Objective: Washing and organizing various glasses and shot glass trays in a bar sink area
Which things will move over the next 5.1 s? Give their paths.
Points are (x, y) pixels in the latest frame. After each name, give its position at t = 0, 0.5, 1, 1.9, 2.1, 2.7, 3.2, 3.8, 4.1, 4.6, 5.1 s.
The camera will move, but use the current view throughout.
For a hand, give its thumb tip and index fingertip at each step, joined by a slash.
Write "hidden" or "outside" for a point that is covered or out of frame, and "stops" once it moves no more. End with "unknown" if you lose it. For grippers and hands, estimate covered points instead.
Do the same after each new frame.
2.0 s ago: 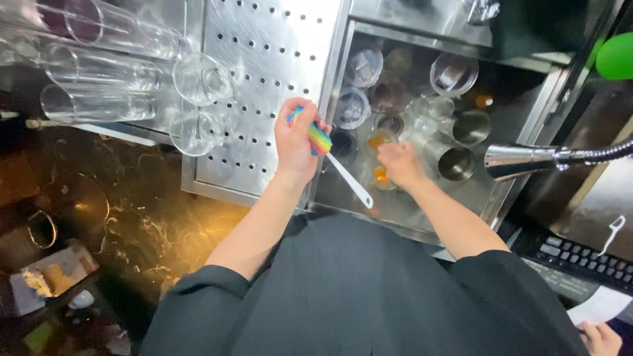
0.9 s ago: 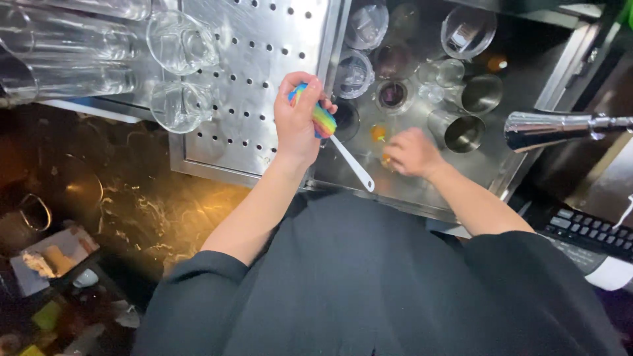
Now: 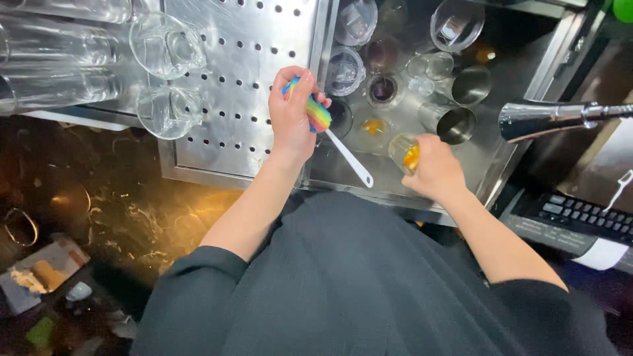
rainbow sponge brush with white handle: (325, 129) (366, 149) (378, 155) (319, 142) (318, 143) (314, 140) (342, 146) (344, 143) (352, 138) (378, 136) (375, 127)
tall ribbed glass: (408, 155) (419, 145) (442, 143) (395, 147) (389, 150) (409, 145) (435, 108) outside outside stops
left hand: (309, 74)/(305, 74) (366, 80)/(363, 80) (386, 90)/(381, 92) (294, 83)/(294, 80) (294, 84)/(292, 82) (285, 81)/(284, 79) (328, 86)/(325, 81) (334, 81)/(326, 85) (342, 80)/(336, 84) (391, 77)/(383, 75) (398, 77)/(389, 62)
right hand: (404, 180)/(416, 143) (401, 168)/(436, 112) (403, 173)/(465, 107) (379, 171)/(403, 140) (380, 172)/(401, 136) (399, 172)/(414, 119) (403, 123)/(463, 81) outside outside (381, 182)/(387, 168) (376, 187)/(387, 164)

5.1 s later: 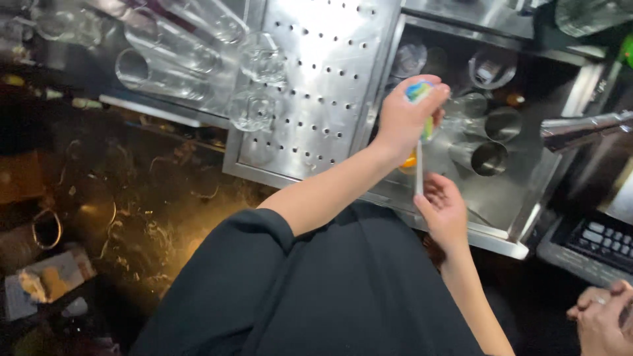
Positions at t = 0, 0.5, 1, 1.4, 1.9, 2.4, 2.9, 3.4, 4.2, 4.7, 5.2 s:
rainbow sponge brush with white handle: (421, 136) (462, 155) (522, 90) (602, 80) (478, 110) (520, 112) (551, 119) (532, 129) (521, 124) (492, 106) outside
twisted metal bar spoon: hidden hidden hidden hidden hidden (362, 131) (445, 93) (500, 56) (473, 83) (407, 139) (441, 150)
chrome faucet spray head on flexible hose: (576, 132) (576, 132) (576, 132) (576, 132) (576, 132) (576, 132) (576, 132) (576, 132) (576, 132) (576, 132) (599, 129)
left hand: (450, 89)/(441, 80) (446, 148)/(437, 135) (388, 150)/(387, 156) (392, 158)/(389, 162) (380, 162)/(380, 166) (307, 137)/(325, 128) (397, 117)/(411, 117) (474, 89)/(482, 80) (434, 135)/(442, 136) (364, 160)/(368, 170) (402, 155)/(400, 163)
right hand: (415, 195)/(426, 176) (440, 198)/(451, 194) (489, 151)/(508, 143) (564, 125)/(569, 129) (492, 159)/(503, 136) (534, 163)/(545, 140) (546, 168)/(558, 156) (531, 173)/(539, 161) (520, 168)/(528, 154) (495, 152)/(505, 138) outside

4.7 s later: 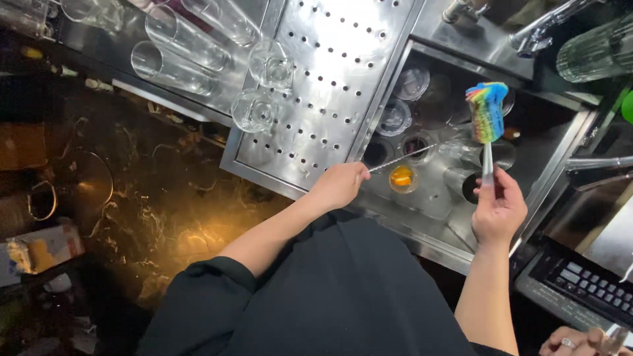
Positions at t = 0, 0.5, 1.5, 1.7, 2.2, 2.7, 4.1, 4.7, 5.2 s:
rainbow sponge brush with white handle: (488, 136) outside outside stops
twisted metal bar spoon: (404, 158) (435, 173) hidden hidden hidden hidden (428, 133) hidden hidden
chrome faucet spray head on flexible hose: (598, 170) (581, 169) (464, 146) (464, 146) (464, 146) (464, 158) (488, 159) (475, 154) (470, 151)
left hand: (360, 173)/(362, 183) (396, 173)/(394, 180) (417, 162)/(419, 166) (433, 153)/(427, 156) (430, 157)/(430, 154) (433, 158)/(437, 156) (430, 106)/(431, 107) unknown
right hand: (486, 181)/(497, 169) outside unknown

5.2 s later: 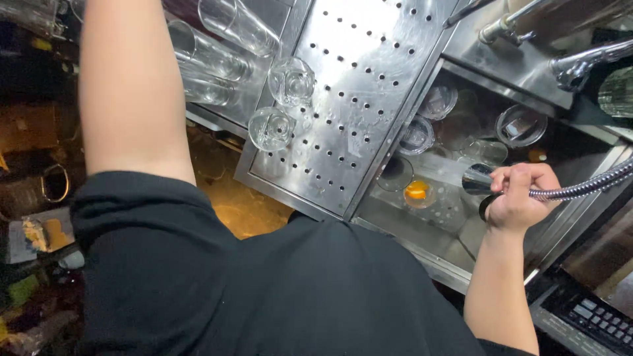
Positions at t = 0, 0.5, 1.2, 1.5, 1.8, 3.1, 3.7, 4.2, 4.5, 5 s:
chrome faucet spray head on flexible hose: (482, 180) (476, 180) (478, 177) (472, 175) (468, 174) (466, 174) (464, 173) (465, 170) (461, 166) (461, 166)
clear flared glass: (272, 129) (272, 129) (272, 129) (272, 129) (281, 121) (340, 128) (373, 76) (380, 68) stops
clear flared glass: (292, 82) (292, 82) (292, 82) (292, 82) (296, 88) (370, 100) (407, 27) (416, 22) stops
right hand: (524, 164)/(516, 178) (513, 165)/(506, 179) (493, 186)/(509, 167) (464, 183)/(501, 167) (455, 181)/(490, 167) (472, 177)/(484, 164) (473, 177)/(479, 165) (473, 173)/(480, 163) (467, 169)/(475, 159) (466, 170)/(474, 159)

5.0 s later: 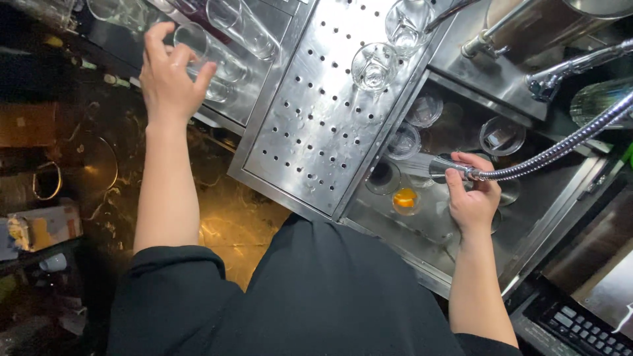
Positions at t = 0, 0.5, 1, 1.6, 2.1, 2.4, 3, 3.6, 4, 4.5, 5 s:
tall clear glass: (198, 84) (206, 82) (203, 86) (203, 83) (203, 83) (210, 75) (248, 54) (305, 22) (338, 4) stops
tall clear glass: (211, 53) (217, 58) (216, 63) (214, 62) (216, 62) (222, 52) hidden hidden hidden (362, 5) (362, 5)
tall clear glass: (241, 27) (241, 27) (224, 27) (211, 26) (211, 25) (221, 14) (300, 0) outside stops
clear glass with orange slices: (405, 200) (405, 200) (405, 200) (405, 200) (405, 200) (405, 200) (405, 200) (405, 200) (405, 200) (405, 200) (421, 209)
left hand: (211, 62)/(191, 64) (227, 68)/(206, 12) (219, 75)/(197, 33) (220, 71)/(189, 38) (221, 74)/(188, 41) (238, 66)/(202, 31) unknown
right hand: (451, 167)/(458, 157) (448, 168)/(456, 157) (447, 170)/(454, 159) (443, 170)/(452, 160) (444, 169)/(451, 160) (443, 169)/(451, 159) (444, 171)/(451, 160) (447, 167)/(455, 155) (441, 168)/(458, 150) (429, 187)/(448, 162) (403, 210)/(404, 189)

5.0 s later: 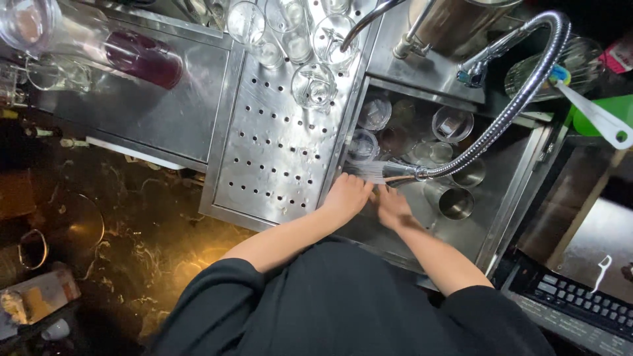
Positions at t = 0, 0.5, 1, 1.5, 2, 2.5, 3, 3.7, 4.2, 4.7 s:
clear glass with orange slices: (396, 208) (416, 214) (425, 223) stops
tall curved glass: hidden hidden (355, 186) (362, 193) (369, 200) (376, 208) (374, 212) (398, 219) (283, 212) (218, 148)
left hand: (366, 192)/(364, 189) (371, 200)/(376, 198) (362, 199)/(362, 203) (361, 196)/(362, 196) (367, 202)/(364, 205) (369, 197)/(363, 199) (355, 190)/(347, 195) (383, 206)/(382, 219) (268, 235)/(270, 235) (218, 165)/(213, 166)
right hand: (383, 211)/(380, 191) (418, 226)/(412, 219) (409, 198)/(411, 185) (443, 87)/(454, 71) (403, 177)/(405, 172) (375, 231)/(376, 196) (376, 237)/(382, 206) (417, 250)/(408, 211) (388, 218)/(386, 203) (368, 185)/(376, 168)

